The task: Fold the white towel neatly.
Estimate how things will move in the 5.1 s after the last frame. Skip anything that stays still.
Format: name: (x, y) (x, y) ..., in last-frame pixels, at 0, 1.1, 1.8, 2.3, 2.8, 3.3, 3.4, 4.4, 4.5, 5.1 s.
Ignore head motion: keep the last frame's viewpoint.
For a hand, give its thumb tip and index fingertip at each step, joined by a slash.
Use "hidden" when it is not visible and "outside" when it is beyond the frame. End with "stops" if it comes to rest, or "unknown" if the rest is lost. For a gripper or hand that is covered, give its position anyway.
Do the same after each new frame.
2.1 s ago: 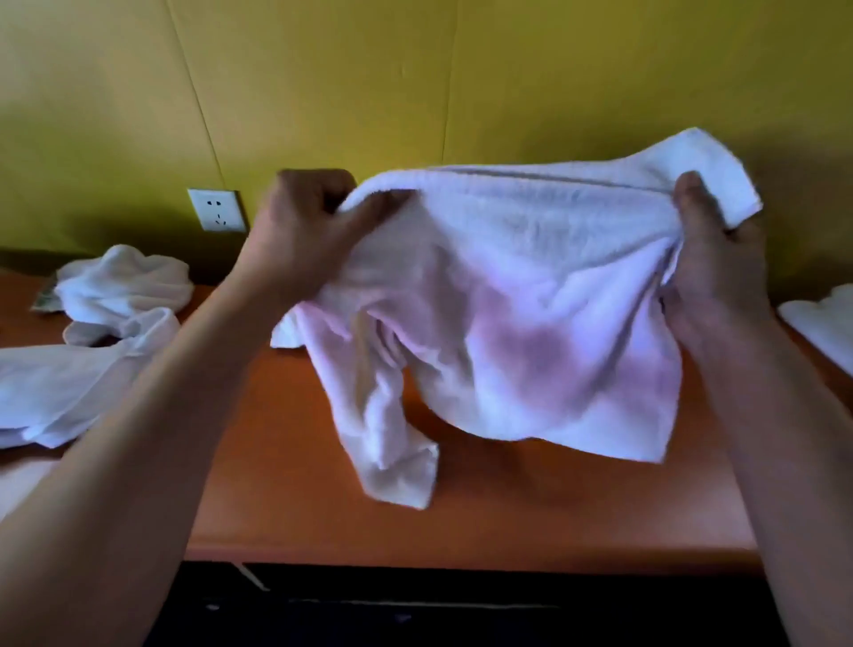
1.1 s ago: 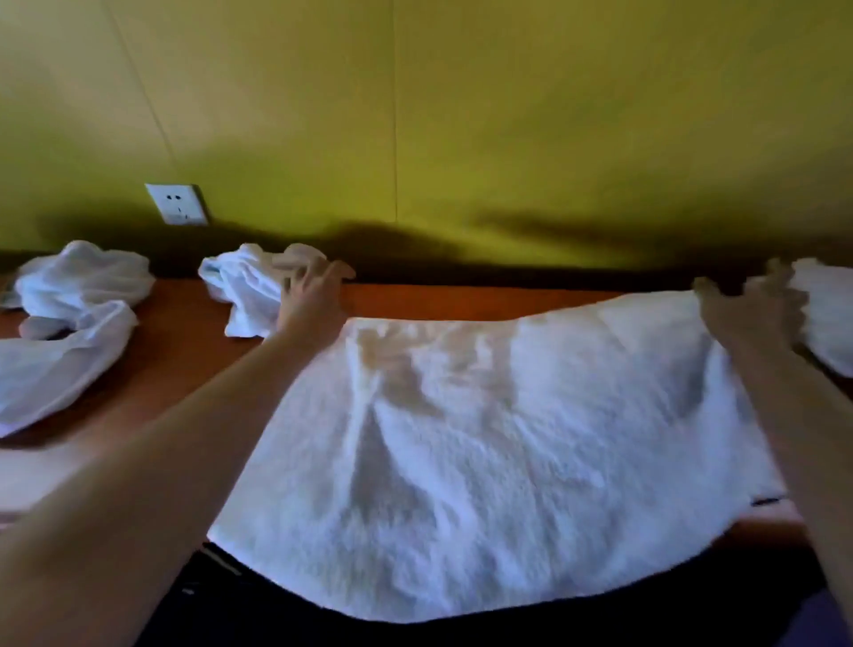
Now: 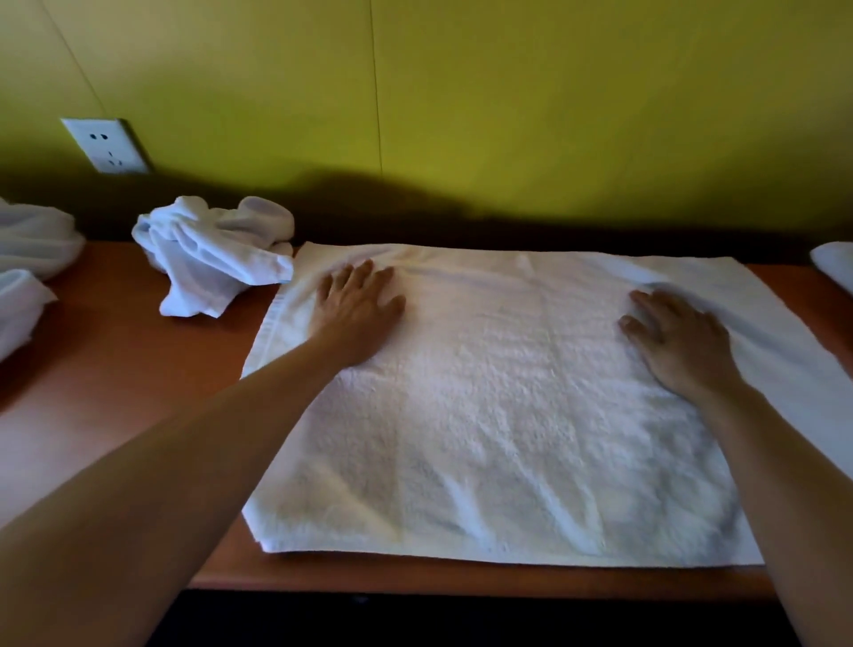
white terry towel: (533, 407) (583, 388) (644, 344) (745, 397) (721, 369) (654, 404) (660, 407) (711, 376) (701, 369) (658, 379)
left hand: (400, 298)/(388, 267) (304, 326)/(295, 335) (523, 139)/(521, 142) (830, 203)/(838, 197) outside/(843, 223) (678, 443)/(649, 408) (644, 497)/(585, 464) (572, 346)/(587, 343) (576, 311)/(582, 312) (584, 366)/(535, 367)
right hand: (628, 322)/(637, 297) (354, 496)/(369, 465) (749, 381)/(735, 367) outside outside outside outside outside outside (738, 386)/(712, 355)

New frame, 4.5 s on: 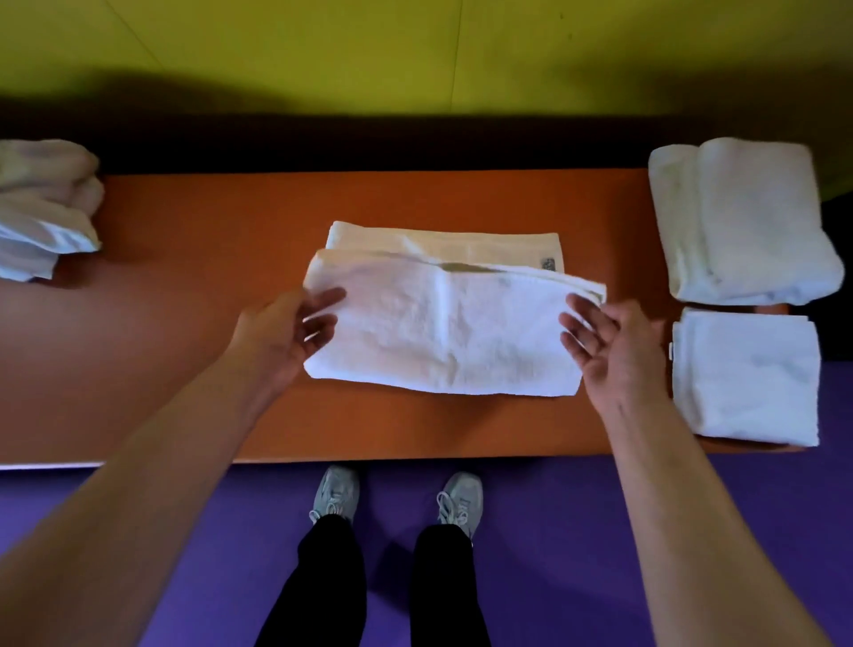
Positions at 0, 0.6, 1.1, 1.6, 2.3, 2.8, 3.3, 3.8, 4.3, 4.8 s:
white terry towel: (446, 317) (446, 304) (428, 311) (474, 299) (487, 315) (573, 366) (671, 441) (761, 380) (733, 374) (733, 374)
left hand: (311, 301)/(317, 301) (349, 322)/(321, 316) (346, 298)/(326, 295) (482, 353)/(481, 326) (474, 346)/(448, 326) (560, 408)/(578, 359) (645, 367)/(621, 331) (766, 359)/(761, 300) (697, 435)/(749, 385) (702, 416)/(724, 373)
right hand: (603, 311)/(593, 303) (458, 338)/(458, 306) (422, 326)/(428, 306) (517, 280)/(523, 263) (520, 348)/(518, 321) (608, 392)/(663, 286) (784, 423)/(780, 415) outside (781, 412)/(808, 380) (766, 401)/(793, 364)

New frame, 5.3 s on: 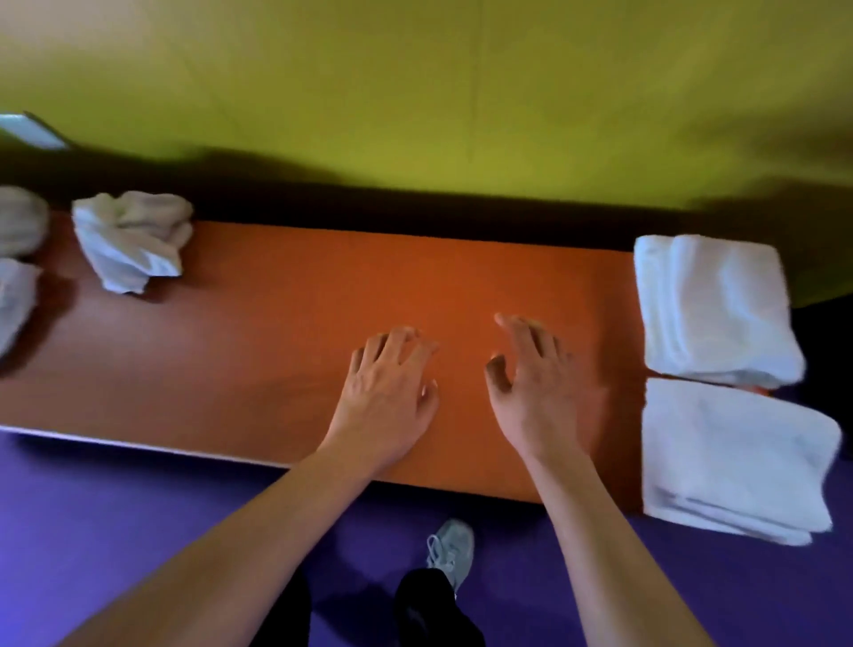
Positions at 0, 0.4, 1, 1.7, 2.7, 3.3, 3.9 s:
white towel with blue tag: (133, 237) (133, 237) (133, 237) (56, 227) outside outside outside
left hand: (427, 384)/(432, 347) (204, 403)/(209, 369) (95, 305)/(101, 276) (44, 257)/(35, 248) outside outside outside
right hand: (501, 358)/(504, 320) (273, 340)/(269, 310) (141, 283)/(155, 253) (39, 241)/(58, 240) (110, 340)/(117, 336) outside outside

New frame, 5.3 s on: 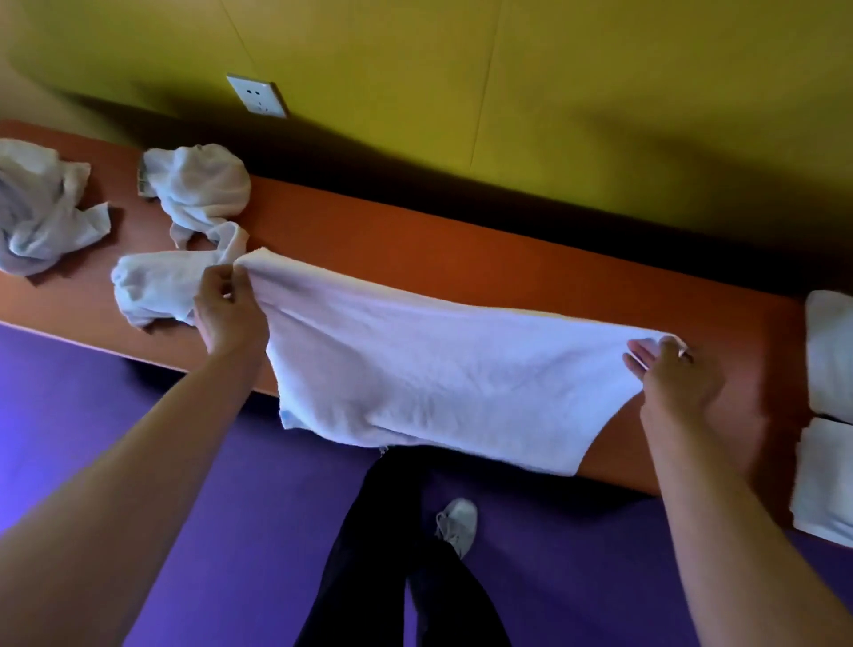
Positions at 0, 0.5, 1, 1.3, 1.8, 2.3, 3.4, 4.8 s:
white towel with blue tag: (446, 376) (437, 321) (443, 324) (445, 326) (444, 325) (444, 308) (348, 309) (382, 374)
left hand: (238, 264)/(248, 277) (305, 202)/(309, 213) (352, 215)/(341, 205) (454, 337)/(448, 326) (532, 483)/(552, 453) (498, 402)/(495, 403) (269, 375)/(277, 392) (296, 469)/(292, 447)
right hand: (665, 345)/(661, 343) (619, 268)/(618, 263) (613, 262)/(622, 250) (603, 297)/(611, 284) (598, 279)/(609, 278) (586, 238)/(585, 243) (356, 201)/(358, 196) (451, 459)/(467, 446)

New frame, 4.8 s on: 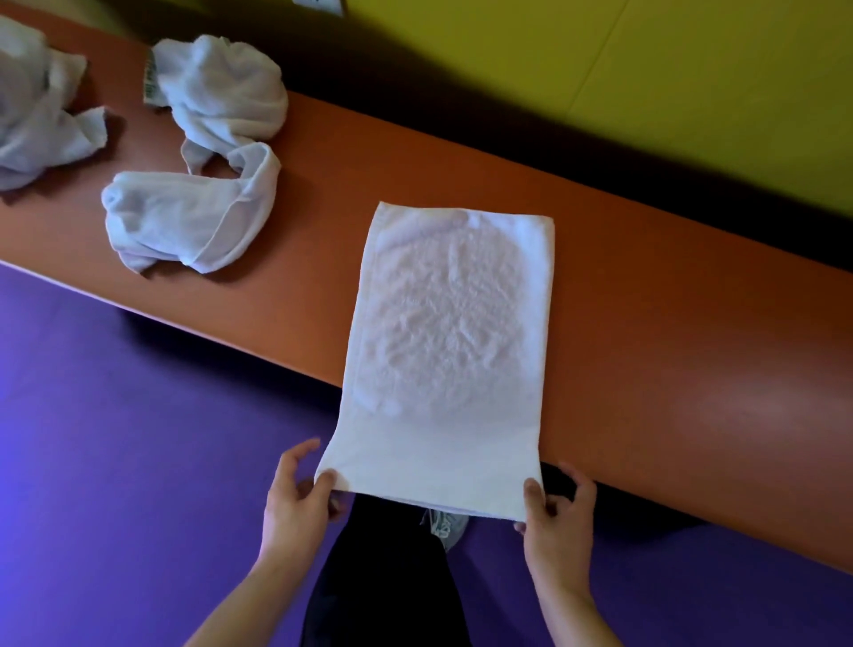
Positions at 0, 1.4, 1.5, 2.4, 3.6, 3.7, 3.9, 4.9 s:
white towel with blue tag: (446, 360) (455, 286) (456, 290) (408, 288) (530, 300) (579, 305) (689, 331) outside
left hand: (329, 474)/(325, 445) (380, 324)/(349, 310) (381, 323)/(351, 313) (343, 333)/(356, 311) (506, 311)/(487, 284) (560, 313)/(537, 279) (684, 343)/(655, 297) outside
right hand: (532, 480)/(553, 464) (528, 334)/(545, 342) (529, 341)/(543, 346) (376, 342)/(383, 300) (561, 296)/(568, 287) (615, 302)/(622, 295) (764, 322)/(750, 321) outside

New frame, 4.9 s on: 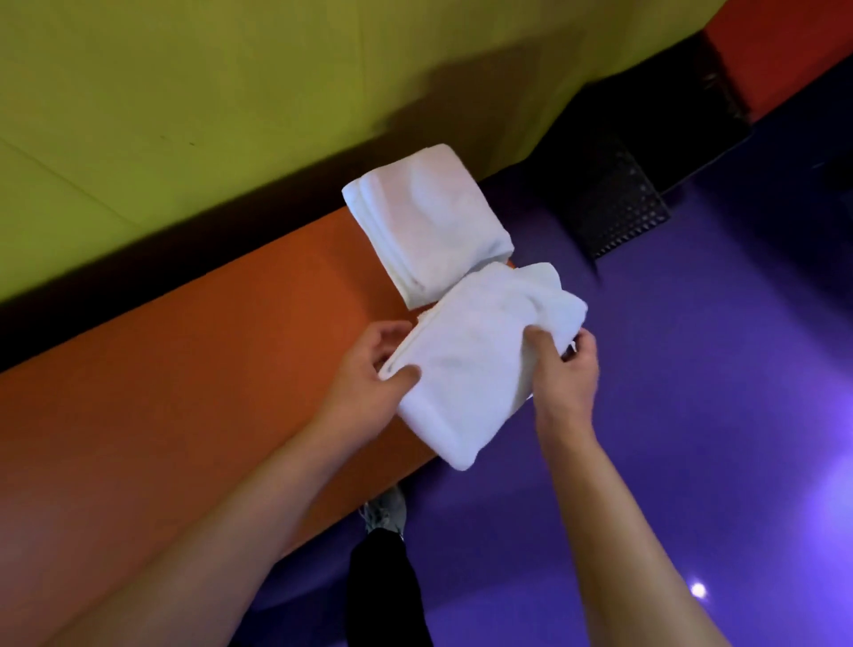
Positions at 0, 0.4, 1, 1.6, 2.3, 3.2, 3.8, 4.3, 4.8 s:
white towel with blue tag: (477, 360) (493, 330) stops
left hand: (415, 370)/(414, 331) (480, 351)/(485, 326) (451, 369)/(451, 335) (71, 474)/(55, 429) outside outside outside unknown
right hand: (533, 329)/(550, 322) (540, 337)/(582, 309) (501, 336)/(510, 301) (152, 395)/(133, 356) outside outside outside unknown

